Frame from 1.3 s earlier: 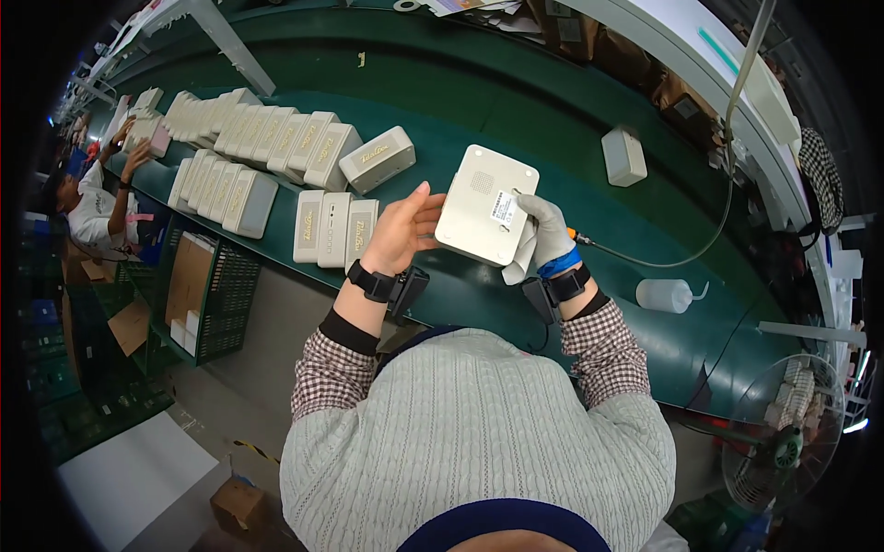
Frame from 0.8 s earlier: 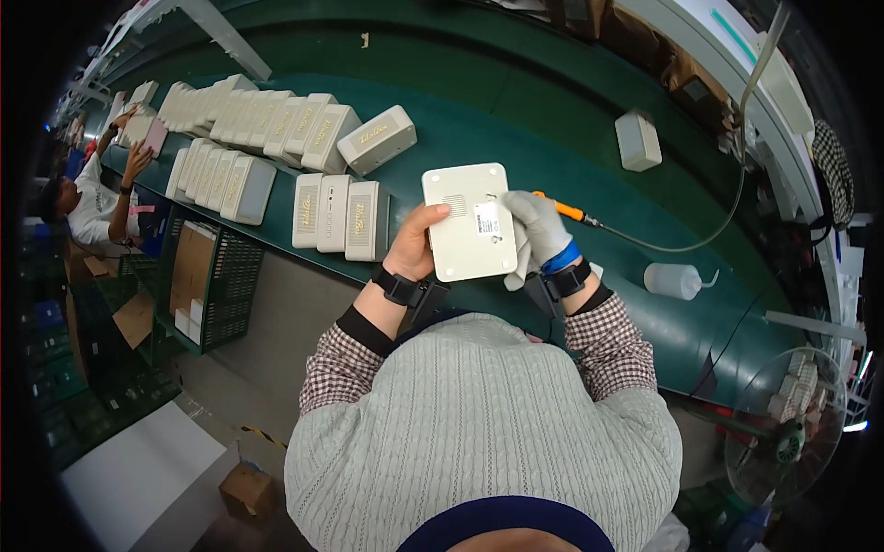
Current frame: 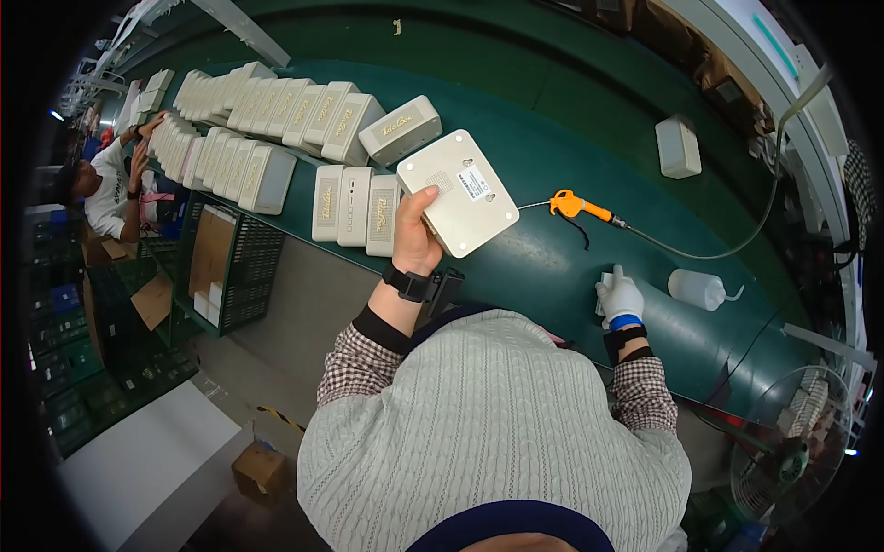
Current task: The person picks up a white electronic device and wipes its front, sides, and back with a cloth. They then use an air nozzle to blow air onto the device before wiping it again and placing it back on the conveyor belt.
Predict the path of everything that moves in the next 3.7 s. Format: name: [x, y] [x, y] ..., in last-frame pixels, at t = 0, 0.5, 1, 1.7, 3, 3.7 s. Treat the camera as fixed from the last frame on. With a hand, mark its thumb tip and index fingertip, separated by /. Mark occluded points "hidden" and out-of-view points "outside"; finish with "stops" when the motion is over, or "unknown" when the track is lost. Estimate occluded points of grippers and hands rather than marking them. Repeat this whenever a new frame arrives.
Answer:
white electronic device: [457, 193] [477, 207] [481, 218] [487, 233] stops
small white cleaning pad: hidden [474, 266] [484, 246] [470, 284] [466, 299] [473, 282]
left hand: [430, 187]/[441, 170] [457, 199]/[460, 183] unknown
right hand: [597, 284]/[620, 261] [488, 275]/[479, 240] [491, 270]/[486, 243] [481, 283]/[476, 263] [483, 292]/[473, 271] [485, 285]/[482, 265]

